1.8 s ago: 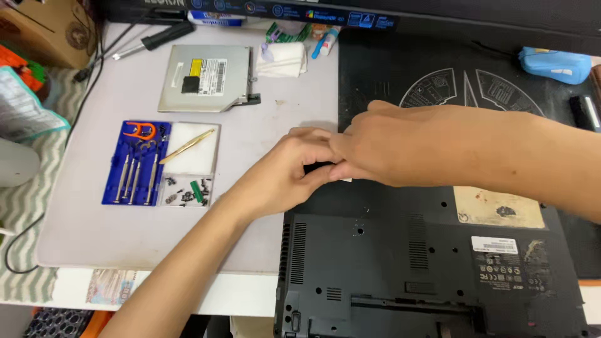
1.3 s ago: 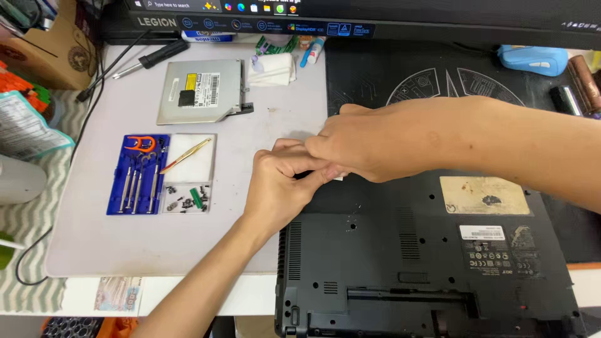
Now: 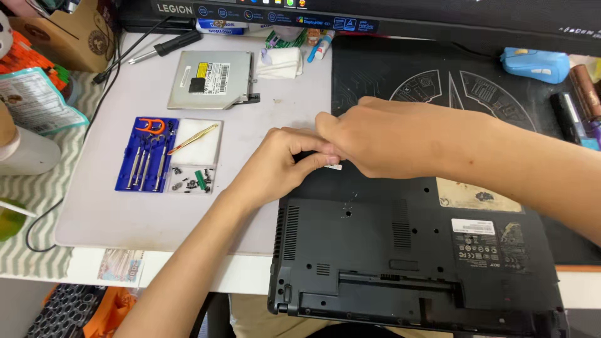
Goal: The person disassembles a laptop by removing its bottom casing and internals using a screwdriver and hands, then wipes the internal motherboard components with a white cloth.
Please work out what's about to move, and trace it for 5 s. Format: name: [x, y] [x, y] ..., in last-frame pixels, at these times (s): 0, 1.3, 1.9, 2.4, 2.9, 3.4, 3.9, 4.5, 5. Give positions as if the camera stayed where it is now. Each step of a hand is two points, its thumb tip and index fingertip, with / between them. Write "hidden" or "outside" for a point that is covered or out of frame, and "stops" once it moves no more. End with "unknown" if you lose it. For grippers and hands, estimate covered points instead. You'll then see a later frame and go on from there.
black laptop bottom cover: [411, 230] [421, 230] [426, 233] [426, 234] [421, 230] stops
left hand: [337, 158]/[344, 159] [335, 155]/[335, 169] [344, 159]/[341, 157] [336, 157]/[336, 157] [333, 159]/[334, 162] [340, 156]/[333, 151] [346, 167]/[335, 154] [333, 199]/[319, 117] [349, 217]/[329, 117]
right hand: [369, 145]/[358, 154] [317, 158]/[324, 142] [338, 151]/[349, 147] [347, 154]/[347, 154] [346, 154]/[350, 152] [331, 161]/[350, 148] [353, 158]/[345, 153] [327, 164]/[341, 154] [330, 161]/[364, 151]

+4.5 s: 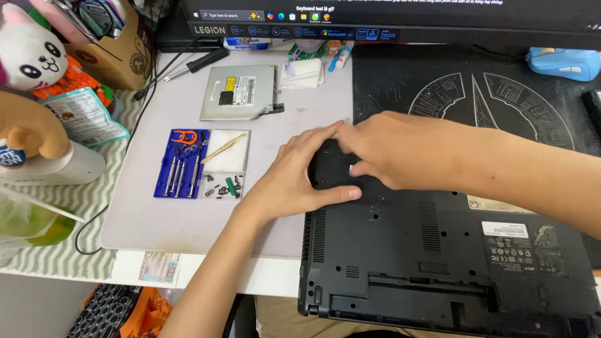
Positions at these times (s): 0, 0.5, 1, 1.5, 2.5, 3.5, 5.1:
black laptop bottom cover: [449, 231] [449, 228] [447, 235] [448, 234] [449, 233] [443, 234] [460, 185]
left hand: [359, 200]/[343, 122] [376, 217]/[351, 122] [337, 187]/[304, 154] [326, 190]/[317, 160] [308, 168]/[303, 156] [301, 180]/[306, 162] [359, 143]/[384, 129]
right hand: [351, 167]/[365, 157] [354, 165]/[387, 154] [358, 167]/[380, 161] [388, 150]/[374, 166] [371, 161]/[377, 162] [428, 162]/[428, 162] outside/[593, 176]

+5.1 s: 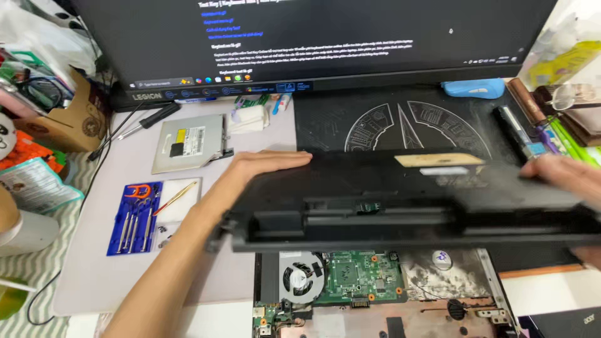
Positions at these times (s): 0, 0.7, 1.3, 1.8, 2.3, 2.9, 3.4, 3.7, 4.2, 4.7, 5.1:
black laptop bottom cover: [404, 199] [414, 174] [400, 201] [384, 219] [384, 215] [384, 215] [394, 205] [397, 205] [419, 154] [388, 191] [396, 190]
small silver precision screwdriver: hidden [558, 133] [463, 207] [370, 281] [357, 267] [380, 228] [521, 208] [515, 206] [526, 181] [512, 199] [530, 192]
left hand: [287, 177]/[309, 162] [309, 194]/[316, 191] [304, 215]/[275, 215] [307, 217]/[321, 224] [311, 214]/[325, 224] [308, 212]/[321, 228] [301, 202]/[326, 225] [260, 183]/[324, 213] [247, 190]/[272, 188] [268, 207]/[277, 194] [288, 230]/[295, 219]
right hand: [529, 168]/[525, 175] [563, 132]/[563, 146] [536, 195]/[521, 198] [371, 282]/[367, 281] [368, 283]/[359, 272] [381, 234]/[381, 235] [516, 206]/[510, 217] [521, 206]/[510, 212] [528, 188]/[519, 198] [514, 202]/[505, 212] [532, 193]/[523, 205]

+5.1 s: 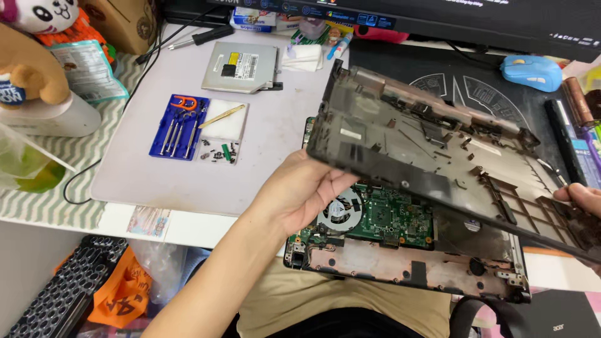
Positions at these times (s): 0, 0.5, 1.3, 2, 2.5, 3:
black laptop bottom cover: [446, 155] [450, 158] [439, 150] [439, 142] [419, 141] [396, 141]
small silver precision screwdriver: [566, 187] [564, 204] [539, 192] [534, 182] [546, 177] [522, 166]
left hand: [349, 161]/[356, 153] [310, 152]/[350, 169] [331, 155]/[335, 157] [349, 189]/[341, 162] [331, 187]/[327, 157] [309, 192]/[304, 161]
right hand: [568, 188]/[555, 199] [571, 208]/[551, 213] [548, 195]/[535, 197] [542, 184]/[531, 185] [555, 183]/[540, 179] [529, 175]/[516, 168]

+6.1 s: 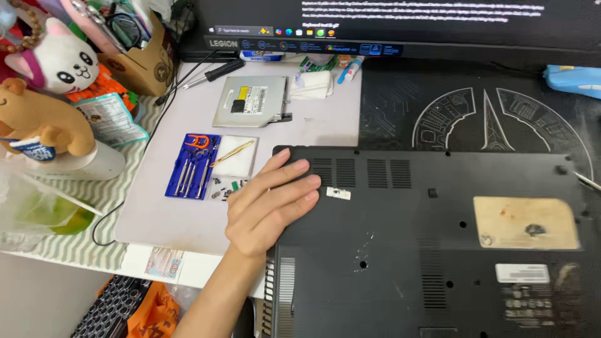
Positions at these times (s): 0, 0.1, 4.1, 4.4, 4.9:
black laptop bottom cover: [437, 249] [436, 253] [454, 243] [445, 240] [431, 232]
small silver precision screwdriver: hidden [498, 216] hidden hidden outside
left hand: [311, 198]/[324, 192] [324, 199]/[324, 200] [357, 275]/[356, 231] [337, 240]/[332, 226] [313, 192]/[341, 204]

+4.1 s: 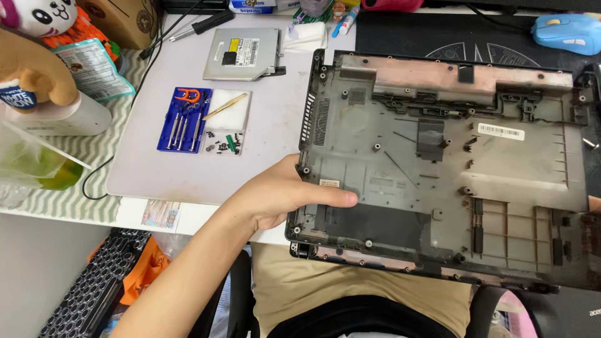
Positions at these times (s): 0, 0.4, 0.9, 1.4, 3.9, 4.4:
black laptop bottom cover: [449, 169] [439, 172] [424, 170] [453, 145] outside [81, 309]
small silver precision screwdriver: hidden hidden [585, 181] outside hidden [474, 159]
left hand: [360, 200]/[355, 170] [339, 172]/[331, 170] [318, 124]/[342, 143] [383, 71]/[394, 101] outside outside/[105, 337]

